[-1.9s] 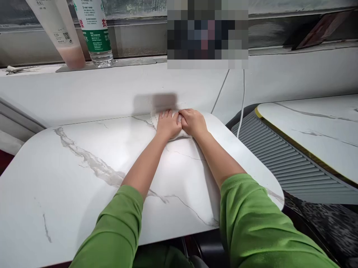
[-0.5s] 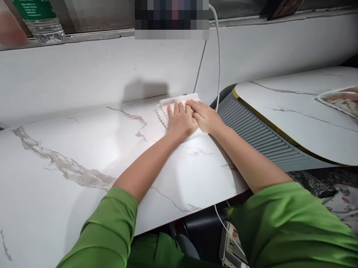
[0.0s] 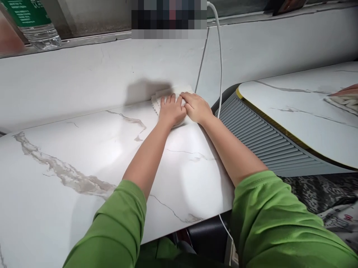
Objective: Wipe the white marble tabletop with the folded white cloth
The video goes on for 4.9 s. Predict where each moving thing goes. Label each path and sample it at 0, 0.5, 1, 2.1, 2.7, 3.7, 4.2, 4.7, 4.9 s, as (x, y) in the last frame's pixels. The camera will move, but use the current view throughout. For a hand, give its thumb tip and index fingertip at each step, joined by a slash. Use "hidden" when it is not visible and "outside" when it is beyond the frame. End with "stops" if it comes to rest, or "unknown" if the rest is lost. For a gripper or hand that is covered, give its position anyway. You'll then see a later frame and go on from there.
folded white cloth: (175, 106) (170, 153) (161, 159) (140, 139) (125, 183) (105, 133) (75, 238) (67, 155) (70, 140)
left hand: (181, 106)/(180, 97) (182, 161)/(180, 141) (171, 170)/(169, 148) (149, 144)/(148, 128) (132, 187)/(133, 163) (104, 135)/(107, 123) (80, 247)/(86, 211) (67, 160)/(71, 145) (67, 141)/(72, 129)
right hand: (184, 103)/(177, 95) (186, 157)/(176, 137) (174, 163)/(163, 144) (151, 141)/(147, 127) (135, 181)/(129, 161) (109, 132)/(106, 122) (84, 237)/(78, 207) (73, 156)/(70, 144) (71, 138)/(71, 129)

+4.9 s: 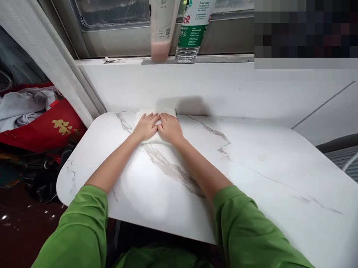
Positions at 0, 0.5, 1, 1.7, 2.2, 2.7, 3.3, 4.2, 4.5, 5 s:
folded white cloth: (156, 125) (157, 122) (145, 185) (126, 125) (126, 124) (93, 183) (108, 134) (126, 147) (154, 201) (162, 132)
left hand: (156, 125)/(161, 117) (158, 122)/(162, 115) (144, 184)/(152, 166) (123, 125)/(128, 119) (124, 124)/(128, 118) (88, 186)/(97, 169) (106, 135)/(111, 130) (124, 149)/(129, 138) (162, 210)/(170, 182) (162, 136)/(166, 126)
right hand: (161, 124)/(158, 117) (162, 121)/(160, 114) (147, 185)/(147, 162) (126, 126)/(128, 117) (127, 124)/(128, 116) (86, 191)/(92, 166) (105, 136)/(109, 125) (129, 149)/(127, 136) (161, 204)/(150, 177) (165, 134)/(163, 123)

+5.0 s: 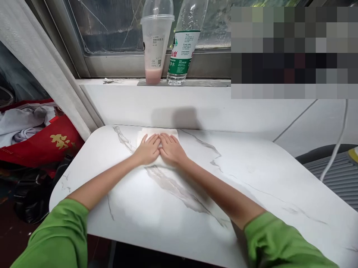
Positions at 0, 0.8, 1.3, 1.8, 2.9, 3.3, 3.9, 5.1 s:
folded white cloth: (158, 145) (175, 173) (200, 192) (195, 138) (263, 209) (226, 143) (230, 147) (263, 148)
left hand: (158, 149)/(162, 140) (179, 178)/(179, 162) (212, 200)/(209, 178) (197, 137)/(199, 129) (301, 235)/(283, 199) (239, 150)/(232, 136) (242, 154)/(235, 140) (276, 150)/(272, 141)
right hand: (161, 148)/(159, 136) (181, 175)/(176, 158) (211, 194)/(203, 172) (199, 136)/(193, 127) (290, 218)/(275, 188) (239, 145)/(228, 134) (244, 151)/(233, 139) (278, 145)/(267, 137)

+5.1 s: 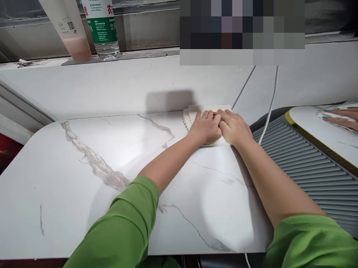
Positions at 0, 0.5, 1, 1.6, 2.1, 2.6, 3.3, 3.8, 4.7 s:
folded white cloth: (209, 125) (206, 139) (178, 205) (171, 126) (163, 167) (144, 182) (142, 132) (103, 220) (107, 136)
left hand: (218, 125)/(217, 117) (212, 143)/(211, 129) (192, 223)/(191, 188) (176, 124)/(178, 117) (170, 173)/(172, 153) (150, 189)/(153, 165) (140, 137)/(143, 127) (105, 229)/(112, 198) (104, 138)/(108, 128)
right hand: (219, 120)/(212, 113) (215, 137)/(209, 127) (195, 208)/(184, 182) (178, 122)/(174, 115) (171, 166)/(168, 147) (150, 180)/(145, 158) (141, 133)/(141, 124) (114, 217)/(104, 191) (107, 136)/(109, 126)

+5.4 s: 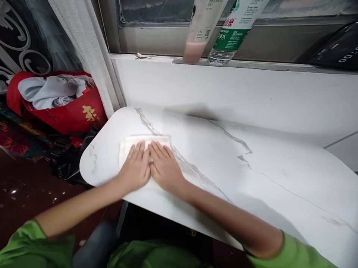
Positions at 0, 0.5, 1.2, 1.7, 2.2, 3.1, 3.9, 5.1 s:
folded white cloth: (145, 159) (153, 117) (108, 162) (141, 118) (140, 134) (172, 120) (199, 196) (235, 200)
left hand: (148, 163)/(150, 147) (152, 115)/(156, 110) (106, 166)/(113, 151) (138, 120)/(142, 114) (141, 138)/(145, 127) (172, 122)/(175, 115) (210, 211)/(208, 184) (248, 213)/(243, 185)
right hand: (153, 162)/(149, 146) (157, 115)/(156, 108) (105, 166)/(111, 147) (140, 119)/(142, 112) (145, 135)/(144, 125) (176, 121)/(175, 113) (208, 208)/(210, 182) (244, 208)/(248, 180)

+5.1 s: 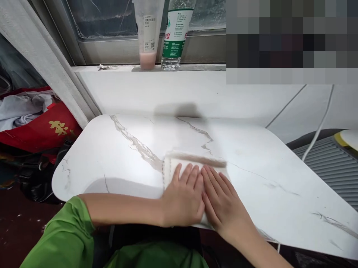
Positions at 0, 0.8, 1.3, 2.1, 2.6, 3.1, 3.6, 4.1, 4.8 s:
folded white cloth: (195, 187) (200, 127) (239, 197) (223, 128) (256, 170) (294, 178) (256, 127) (251, 154) (223, 133)
left hand: (205, 196)/(201, 173) (205, 126)/(206, 119) (259, 207)/(252, 181) (232, 128)/(232, 119) (282, 183)/(272, 161) (323, 196)/(311, 171) (264, 127)/(265, 120) (263, 165)/(262, 150) (229, 137)/(231, 129)
right hand: (202, 192)/(200, 168) (207, 126)/(203, 118) (256, 204)/(247, 178) (233, 128)/(227, 119) (279, 178)/(266, 157) (314, 188)/(300, 162) (266, 128)/(261, 117) (265, 163)/(259, 145) (231, 136)/(227, 126)

